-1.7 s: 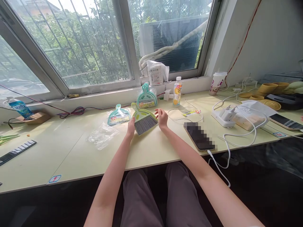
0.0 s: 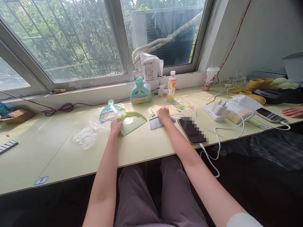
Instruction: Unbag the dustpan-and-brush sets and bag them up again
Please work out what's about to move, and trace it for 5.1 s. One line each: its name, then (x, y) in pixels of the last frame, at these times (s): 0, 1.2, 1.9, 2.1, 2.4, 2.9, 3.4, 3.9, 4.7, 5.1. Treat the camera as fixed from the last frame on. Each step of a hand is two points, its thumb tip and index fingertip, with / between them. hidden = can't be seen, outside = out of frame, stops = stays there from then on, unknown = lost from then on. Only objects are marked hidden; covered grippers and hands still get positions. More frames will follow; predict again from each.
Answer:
lime green dustpan: (132, 122) (139, 123) (146, 125) (147, 124) (148, 124) (147, 123) (147, 123) (144, 116) (137, 118) (136, 117)
lime green hand brush: (158, 120) (155, 119) (147, 125) (149, 124) (149, 124) (149, 123) (149, 123) (145, 118) (137, 119) (136, 118)
left hand: (122, 121)/(123, 122) (131, 122)/(130, 123) (134, 123)/(138, 118) (136, 124)/(141, 123) (135, 124)/(139, 124) (135, 124)/(138, 123) (135, 124)/(138, 125) (137, 115)/(137, 110) (127, 115)/(129, 117) (126, 114)/(129, 116)
right hand: (159, 110)/(159, 112) (149, 114)/(151, 114) (139, 122)/(141, 121) (140, 121)/(141, 121) (140, 121)/(141, 121) (139, 121)/(139, 121) (140, 122)/(140, 122) (143, 109)/(144, 109) (168, 110)/(175, 106) (173, 111)/(171, 110)

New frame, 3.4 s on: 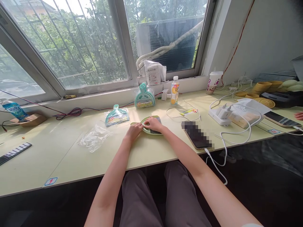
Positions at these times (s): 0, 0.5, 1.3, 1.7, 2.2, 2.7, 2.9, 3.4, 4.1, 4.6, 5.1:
lime green dustpan: (151, 127) (147, 120) (141, 122) (140, 121) (139, 119) (136, 120) (138, 119) (139, 118) (137, 116) (143, 113) (147, 114)
lime green hand brush: (152, 127) (149, 122) (141, 123) (140, 122) (139, 121) (137, 121) (138, 121) (139, 120) (137, 116) (143, 114) (148, 114)
printed label card of the green set: (188, 112) (188, 112) (186, 112) (183, 112) (170, 107) (132, 121) (138, 122) (141, 122) (139, 118) (145, 116) (150, 116)
clear plastic bag of the green set: (94, 138) (94, 138) (94, 138) (94, 138) (94, 138) (94, 138) (94, 138) (94, 138) (94, 138) (94, 138) (68, 150)
left hand: (139, 127)/(142, 129) (141, 119)/(141, 114) (131, 119)/(134, 121) (131, 118)/(133, 120) (133, 119)/(134, 119) (129, 118)/(132, 120) (131, 117)/(133, 118) (136, 120)/(135, 119) (134, 121)/(132, 115) (121, 122)/(116, 118) (115, 125)/(107, 121)
right hand: (144, 126)/(144, 126) (147, 113)/(148, 113) (171, 114)/(178, 110) (177, 115)/(175, 114) (165, 106)/(164, 106) (143, 115)/(143, 118) (146, 119)/(146, 119) (150, 119)/(148, 119) (147, 114)/(149, 112) (147, 115)/(147, 115) (150, 115)/(152, 115)

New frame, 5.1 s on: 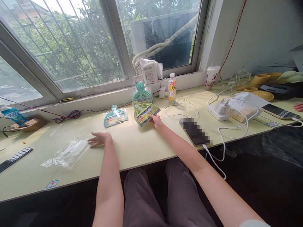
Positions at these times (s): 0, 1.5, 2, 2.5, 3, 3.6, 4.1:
lime green dustpan: (145, 113) (145, 115) (144, 113) (140, 117) (142, 120) (139, 116) (138, 116)
lime green hand brush: (145, 113) (146, 116) (145, 113) (141, 117) (142, 119) (140, 117) (138, 117)
printed label card of the green set: (147, 115) (147, 117) (147, 114) (143, 118) (145, 120) (142, 117) (140, 118)
clear plastic bag of the green set: (67, 153) (119, 122) (119, 120) (117, 119) (115, 112) (123, 107) (133, 111)
left hand: (113, 126)/(106, 122) (115, 130)/(114, 124) (122, 126)/(120, 127) (117, 124)/(116, 125) (117, 121)/(118, 121) (116, 116)/(103, 114) (129, 119)/(127, 113)
right hand: (148, 114)/(149, 114) (149, 116)/(149, 115) (149, 114)/(150, 113) (146, 117)/(145, 116) (145, 119)/(145, 117) (144, 117)/(143, 116) (141, 118)/(141, 116)

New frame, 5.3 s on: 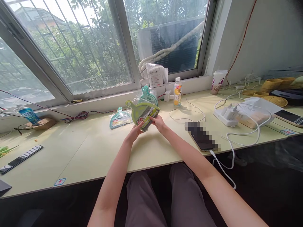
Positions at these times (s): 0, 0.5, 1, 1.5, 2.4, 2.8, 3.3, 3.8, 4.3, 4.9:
lime green dustpan: (143, 114) (143, 114) (144, 115) (143, 115) (147, 115) (146, 116) (135, 116) (140, 120) (143, 119) (148, 114)
lime green hand brush: (144, 115) (144, 115) (145, 117) (144, 117) (148, 117) (147, 117) (136, 116) (140, 120) (143, 120) (148, 116)
printed label card of the green set: (148, 117) (148, 117) (149, 119) (147, 119) (150, 119) (150, 120) (138, 117) (142, 122) (145, 122) (148, 117)
clear plastic bag of the green set: (143, 112) (143, 112) (144, 114) (143, 114) (147, 116) (146, 117) (136, 117) (141, 120) (143, 120) (148, 115)
left hand: (143, 121)/(145, 119) (143, 121)/(144, 117) (144, 122)/(140, 116) (143, 122)/(140, 116) (147, 125)/(149, 121) (145, 123)/(144, 120) (131, 122)/(133, 120) (135, 126)/(136, 123) (140, 126)/(143, 125) (143, 125)/(138, 117)
right hand: (147, 116)/(149, 115) (147, 116)/(150, 114) (149, 117)/(150, 115) (148, 116)/(149, 115) (152, 116)/(153, 115) (151, 117)/(152, 117) (154, 117)/(150, 110) (151, 116)/(149, 115) (153, 117)/(152, 110) (158, 115)/(158, 111)

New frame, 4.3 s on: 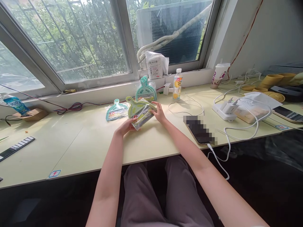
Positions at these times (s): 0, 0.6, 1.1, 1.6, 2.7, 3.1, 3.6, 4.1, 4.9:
lime green dustpan: (141, 112) (146, 107) (140, 106) (141, 109) (119, 111) (115, 110) (108, 109) stops
lime green hand brush: (141, 113) (146, 109) (140, 107) (141, 110) (119, 112) (115, 111) (108, 110) stops
printed label card of the green set: (143, 115) (146, 111) (140, 109) (141, 114) (120, 114) (117, 112) (110, 111) stops
clear plastic bag of the green set: (141, 113) (146, 108) (140, 106) (141, 109) (119, 112) (115, 110) (109, 109) stops
teal dustpan: (146, 92) (146, 92) (146, 92) (146, 92) (146, 92) (146, 92) (146, 92) (146, 94) (137, 104)
teal hand brush: (146, 93) (146, 93) (146, 93) (146, 93) (146, 93) (146, 93) (146, 93) (145, 95) (137, 105)
printed label card of the teal set: (145, 99) (145, 99) (145, 99) (145, 99) (145, 99) (145, 99) (145, 99) (146, 99) (138, 109)
clear plastic bag of the teal set: (146, 91) (146, 91) (146, 91) (146, 91) (146, 91) (146, 91) (146, 91) (146, 94) (136, 104)
left hand: (138, 119)/(140, 118) (140, 119)/(136, 109) (132, 114)/(133, 115) (129, 115)/(128, 113) (106, 117)/(107, 117) (112, 118)/(102, 113) (115, 118)/(113, 115) (115, 118)/(115, 116) (121, 110)/(118, 107)
right hand: (151, 110)/(150, 103) (156, 108)/(157, 104) (148, 110)/(150, 105) (148, 116)/(150, 109) (128, 114)/(129, 109) (125, 112)/(127, 107) (123, 106)/(126, 102) (153, 101)/(156, 98) (147, 106)/(145, 104)

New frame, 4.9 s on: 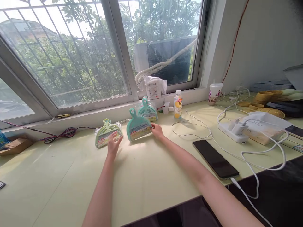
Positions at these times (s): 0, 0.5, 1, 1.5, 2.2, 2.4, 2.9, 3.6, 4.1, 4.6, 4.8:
teal dustpan: (139, 127) (138, 137) (137, 134) (144, 135) (141, 138) (137, 138) (147, 147) (137, 146) (137, 148) (141, 150) (155, 152)
teal hand brush: (139, 128) (140, 138) (138, 135) (146, 136) (143, 139) (138, 140) (148, 148) (162, 141) (165, 143) (162, 144) (158, 150)
printed label card of the teal set: (141, 132) (141, 145) (144, 137) (150, 136) (149, 139) (155, 132) (182, 131) stops
clear plastic bag of the teal set: (139, 127) (140, 140) (139, 135) (129, 131) (107, 150) stops
left hand: (122, 136)/(119, 132) (133, 138)/(133, 137) (130, 138)/(132, 136) (119, 139)/(124, 138) (138, 142)/(139, 140) (132, 141)/(133, 140) (140, 139)/(144, 140) (130, 143)/(129, 146) (127, 146)/(127, 149) (131, 146)/(130, 150) (144, 148)/(143, 153)
right hand: (150, 128)/(148, 126) (147, 143)/(144, 144) (147, 138)/(149, 139) (153, 135)/(155, 130) (151, 136)/(151, 136) (158, 130)/(157, 135) (153, 132)/(152, 137) (159, 130)/(160, 135) (160, 138)/(163, 136) (157, 137)/(159, 136) (153, 144)/(154, 143)

